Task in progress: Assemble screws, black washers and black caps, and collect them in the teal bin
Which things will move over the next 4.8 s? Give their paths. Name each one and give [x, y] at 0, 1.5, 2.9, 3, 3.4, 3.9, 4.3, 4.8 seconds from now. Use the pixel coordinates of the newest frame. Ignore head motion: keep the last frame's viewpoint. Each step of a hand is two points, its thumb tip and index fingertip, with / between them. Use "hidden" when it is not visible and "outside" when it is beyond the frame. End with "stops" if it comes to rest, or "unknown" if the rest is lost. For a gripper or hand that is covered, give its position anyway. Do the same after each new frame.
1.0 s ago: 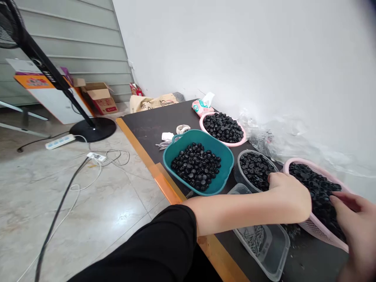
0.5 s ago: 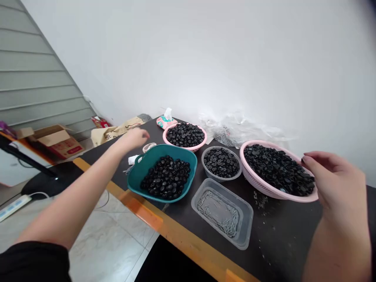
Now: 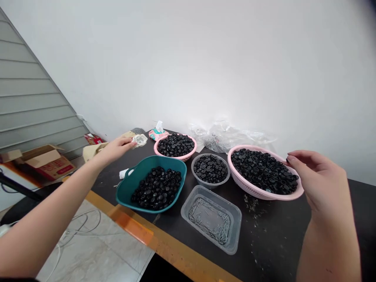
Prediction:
black washer: hidden hidden [228, 196] [228, 196] [228, 194] [222, 185] [224, 189] [224, 188]
right hand: [288, 158]/[288, 155] [300, 217]/[301, 215] [230, 201]/[232, 194] [233, 201]/[234, 194] [238, 202]/[238, 196] [222, 222]/[220, 228] [218, 218]/[218, 225] [222, 207]/[222, 215]

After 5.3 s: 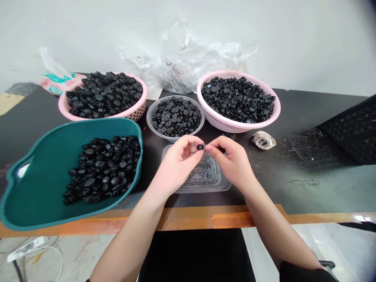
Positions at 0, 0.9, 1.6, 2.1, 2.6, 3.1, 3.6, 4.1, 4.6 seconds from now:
black cap: [223, 150] [225, 151] [235, 149] [233, 152] [232, 151] [228, 147] [224, 144] [214, 147] [214, 145]
small silver screw: hidden [206, 153] [212, 149] [211, 149] [211, 147] [207, 146] [204, 142] [210, 149] [209, 149]
left hand: [206, 151]/[204, 146] [204, 149]/[202, 142] [209, 151]/[211, 143] [210, 152]/[211, 147] [210, 152]/[209, 146] [205, 151]/[207, 145] [204, 148]/[204, 143] [207, 154]/[209, 148] [206, 153]/[211, 147]
right hand: [207, 146]/[208, 154] [211, 152]/[209, 157] [215, 150]/[215, 152] [215, 150]/[212, 153] [212, 150]/[209, 151] [212, 149]/[206, 151] [218, 147]/[208, 141] [216, 150]/[215, 144] [216, 148]/[212, 138]

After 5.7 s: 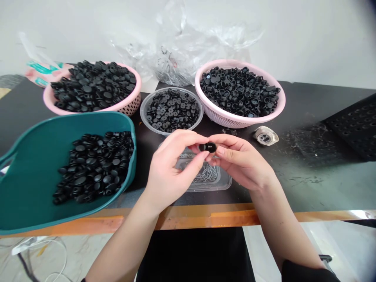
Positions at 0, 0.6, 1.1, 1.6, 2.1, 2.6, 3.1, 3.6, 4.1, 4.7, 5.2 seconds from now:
black washer: [203, 147] [204, 148] [206, 151] [210, 152] [207, 147] [209, 149] [211, 151] [204, 158] [201, 151] [210, 149] [211, 150]
black cap: [211, 147] [211, 147] [209, 151] [215, 152] [214, 149] [214, 150] [214, 152] [207, 158] [204, 151] [214, 150] [215, 151]
left hand: [203, 153]/[212, 144] [206, 153]/[211, 146] [206, 153]/[211, 151] [212, 157]/[216, 148] [207, 154]/[216, 143] [211, 156]/[218, 145] [209, 154]/[222, 143] [216, 161]/[220, 157] [215, 152]/[221, 143] [213, 151]/[219, 146] [214, 152]/[216, 148]
right hand: [214, 152]/[210, 141] [213, 151]/[211, 141] [208, 153]/[205, 144] [218, 149]/[217, 145] [217, 149]/[219, 143] [217, 151]/[220, 148] [211, 155]/[207, 145] [200, 157]/[197, 129] [206, 156]/[194, 139] [218, 150]/[213, 137] [218, 149]/[219, 151]

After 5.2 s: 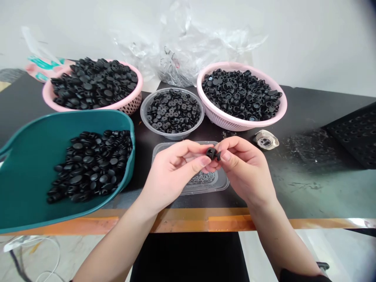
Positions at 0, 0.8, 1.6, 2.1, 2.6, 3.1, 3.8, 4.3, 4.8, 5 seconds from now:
black washer: [211, 154] [207, 148] [203, 150] [126, 166] hidden hidden hidden hidden hidden hidden
black cap: [215, 154] [210, 149] [205, 149] [129, 166] hidden hidden hidden hidden hidden hidden
left hand: [214, 156]/[217, 151] [217, 159]/[214, 148] [217, 153]/[214, 153] [140, 168]/[152, 164] [122, 152]/[114, 139] [202, 134]/[196, 123] unknown
right hand: [219, 153]/[220, 155] [208, 151]/[208, 138] [203, 157]/[196, 141] [130, 175]/[115, 164] [222, 99]/[222, 97] [237, 104]/[240, 104] [186, 169]/[186, 164] [170, 169]/[171, 160] [173, 162]/[177, 159] [193, 145]/[197, 148]

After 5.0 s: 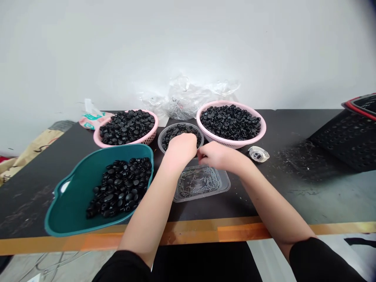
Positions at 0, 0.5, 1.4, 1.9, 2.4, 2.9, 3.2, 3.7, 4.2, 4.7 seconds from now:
black washer: hidden [229, 120] [221, 135] [223, 136] [224, 132] [212, 131] [209, 129] [206, 133] [210, 132] [226, 126]
black cap: hidden hidden hidden [253, 129] [235, 133] [230, 122] [222, 127] [220, 130] [216, 128] [233, 126]
small silver screw: hidden [240, 117] [233, 133] [229, 134] [231, 131] [220, 129] [217, 128] [213, 132] hidden hidden
left hand: [199, 147]/[195, 143] [228, 124]/[236, 113] [217, 141]/[236, 129] [219, 141]/[239, 133] [216, 136]/[234, 131] [203, 133]/[222, 121] [198, 133]/[219, 126] [196, 138]/[215, 128] [205, 140]/[222, 130] [217, 136]/[226, 127]
right hand: [198, 162]/[201, 164] [247, 105]/[247, 120] [237, 130]/[241, 129] [227, 133]/[238, 123] [241, 117]/[227, 114] [227, 133]/[229, 115] [223, 144]/[227, 113] [224, 138]/[220, 116] [219, 140]/[214, 115] [237, 125]/[239, 105]

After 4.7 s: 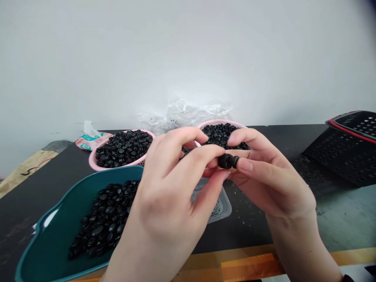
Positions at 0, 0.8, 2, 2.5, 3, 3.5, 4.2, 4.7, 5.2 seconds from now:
black washer: [223, 161] [225, 169] [214, 162] [211, 168] hidden hidden hidden hidden hidden
black cap: [230, 161] [233, 169] [216, 162] [213, 169] hidden hidden hidden hidden hidden
left hand: [216, 168]/[224, 160] [215, 176]/[231, 162] [223, 168]/[229, 156] [220, 175]/[223, 166] [125, 193]/[118, 201] [186, 172]/[181, 166] [185, 160]/[181, 156] [189, 153]/[188, 151] [216, 170]/[218, 159]
right hand: [233, 162]/[234, 145] [234, 172]/[241, 163] [218, 166]/[203, 145] [218, 171]/[200, 163] [223, 146]/[215, 140] [222, 148]/[223, 146] [181, 213]/[184, 212] [184, 199]/[192, 200] [233, 160]/[235, 171]

